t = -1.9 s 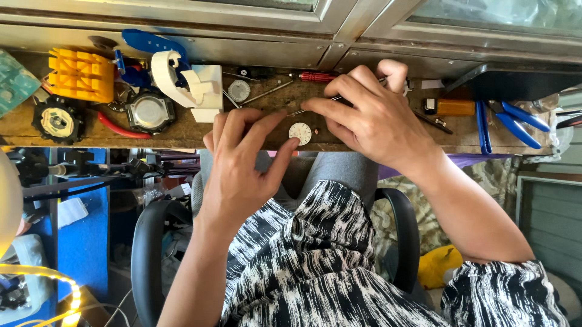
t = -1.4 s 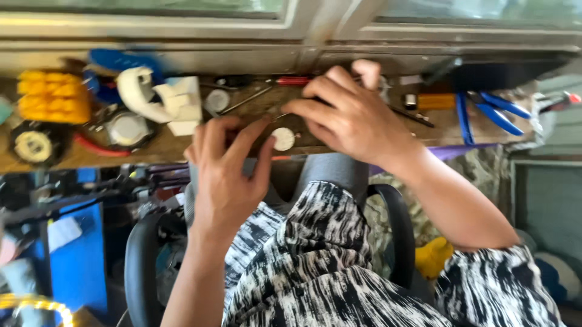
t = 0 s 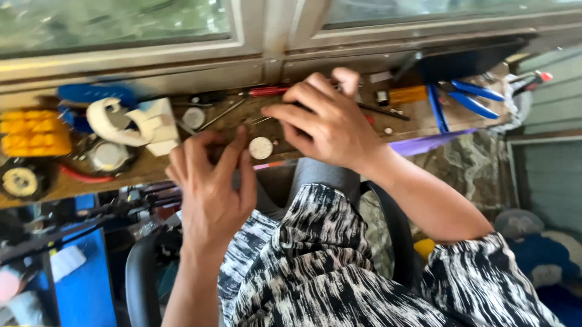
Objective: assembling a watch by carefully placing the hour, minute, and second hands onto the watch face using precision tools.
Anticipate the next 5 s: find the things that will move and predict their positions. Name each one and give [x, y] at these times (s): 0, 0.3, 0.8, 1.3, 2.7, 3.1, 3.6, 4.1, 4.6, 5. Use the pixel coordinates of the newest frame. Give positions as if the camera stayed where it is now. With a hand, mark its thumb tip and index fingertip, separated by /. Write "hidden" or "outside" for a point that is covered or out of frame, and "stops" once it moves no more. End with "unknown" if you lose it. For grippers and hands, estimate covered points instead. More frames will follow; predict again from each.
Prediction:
left hand: [247, 152]/[247, 131] [248, 147]/[244, 125] [242, 121]/[241, 119] [243, 109]/[241, 109] [243, 112]/[241, 114] stops
right hand: [281, 111]/[267, 110] [286, 108]/[270, 105] [293, 100]/[276, 98] [299, 102]/[286, 93] [277, 117]/[271, 106] stops

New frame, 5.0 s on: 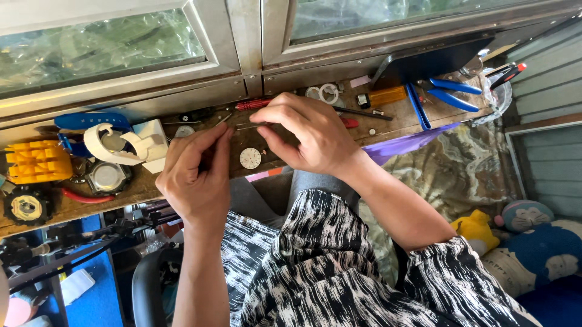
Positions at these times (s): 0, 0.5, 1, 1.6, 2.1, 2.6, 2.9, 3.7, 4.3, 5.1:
metal tweezers: [260, 124] [260, 125] [259, 127] [272, 132] [269, 130] [265, 128] [265, 125] [270, 119] [273, 122] [261, 130]
left hand: [227, 128]/[224, 128] [227, 127]/[224, 128] [227, 127]/[223, 129] [234, 127]/[234, 127] [239, 127]/[242, 127] [237, 127]/[240, 126] [238, 128]/[241, 127] [241, 128]/[238, 126] [235, 128]/[234, 127] [241, 133]/[234, 131]
right hand: [258, 127]/[249, 117] [258, 127]/[248, 118] [256, 129]/[249, 121] [254, 135]/[246, 123] [253, 131]/[248, 126] [251, 129]/[246, 125] [250, 128]/[247, 122] [251, 123]/[251, 116] [275, 121]/[262, 114] [262, 123]/[254, 122]

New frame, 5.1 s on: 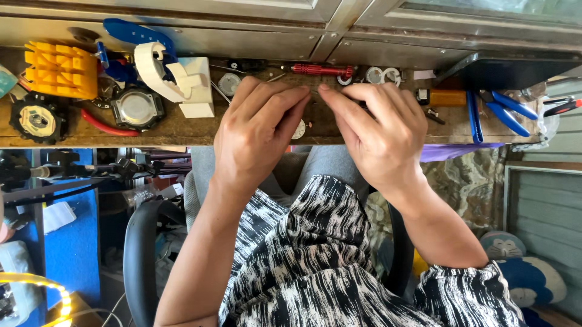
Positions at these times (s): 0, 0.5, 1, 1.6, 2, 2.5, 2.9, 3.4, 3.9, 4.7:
metal tweezers: [329, 98] [354, 109] [353, 117] [342, 120] [337, 113] [334, 112] stops
left hand: [308, 96]/[304, 91] [307, 101]/[305, 91] [282, 130]/[279, 116] [301, 137]/[287, 113] [295, 132]/[287, 114] [290, 131]/[283, 108] [290, 131]/[284, 112] stops
right hand: [332, 91]/[325, 87] [336, 101]/[332, 95] [332, 111]/[321, 107] [325, 120]/[310, 113] [319, 113]/[302, 112] [314, 117]/[304, 110] [312, 117]/[306, 111] [308, 113]/[302, 112] stops

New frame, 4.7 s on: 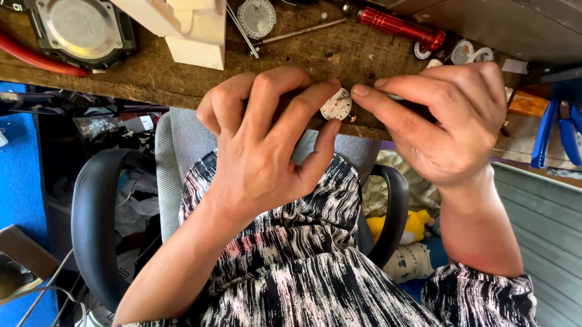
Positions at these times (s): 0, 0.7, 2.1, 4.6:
white watch dial with movement: [336, 104] [336, 105] [336, 104] [408, 102]
metal tweezers: [397, 98] [394, 96] [351, 110] hidden
right hand: [361, 90]/[358, 89] [367, 97]/[357, 87] [365, 107]/[361, 111] [498, 114]/[473, 100]

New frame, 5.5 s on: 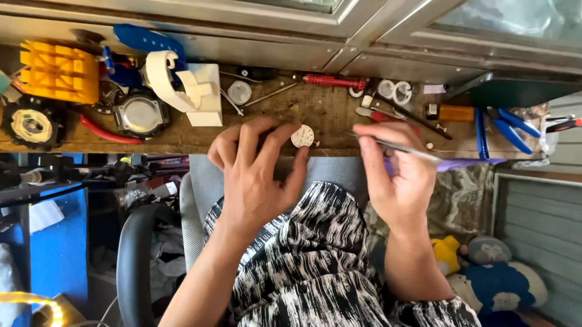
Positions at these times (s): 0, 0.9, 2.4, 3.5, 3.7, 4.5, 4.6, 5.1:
metal tweezers: [397, 147] [363, 140] [355, 134] [315, 141] stops
right hand: [367, 136]/[361, 131] [335, 134]/[330, 130] [382, 148]/[368, 133] [338, 144]/[320, 142] [337, 144]/[319, 142] [333, 144]/[319, 142] stops

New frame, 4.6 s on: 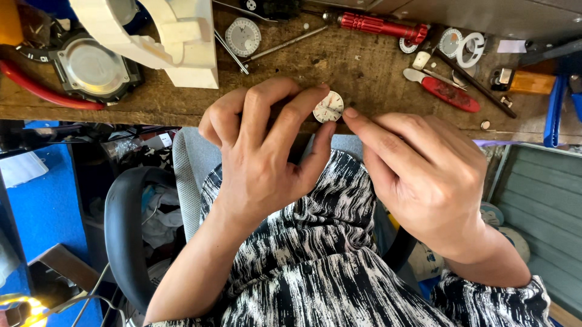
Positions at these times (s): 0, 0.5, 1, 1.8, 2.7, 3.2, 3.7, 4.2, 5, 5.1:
white watch dial with movement: [328, 106] [330, 108] [330, 107] [335, 112] [355, 112] [362, 107] [356, 100] stops
metal tweezers: [340, 111] [339, 112] [340, 111] [394, 128] [403, 123] [420, 121] [412, 111] [416, 111] [423, 114] [423, 114]
left hand: [331, 119]/[323, 93] [333, 119]/[324, 94] [333, 118]/[325, 94] [338, 127]/[331, 100] [351, 135]/[337, 95] [370, 139]/[377, 79] [363, 131]/[366, 79] [363, 132]/[363, 85] [362, 131]/[360, 90] [362, 132]/[358, 91]
right hand: [367, 117]/[349, 114] [366, 121]/[348, 118] [371, 122]/[350, 121] [367, 132]/[382, 109] [372, 119]/[376, 109] [382, 113]/[390, 102] [374, 106]/[389, 95] stops

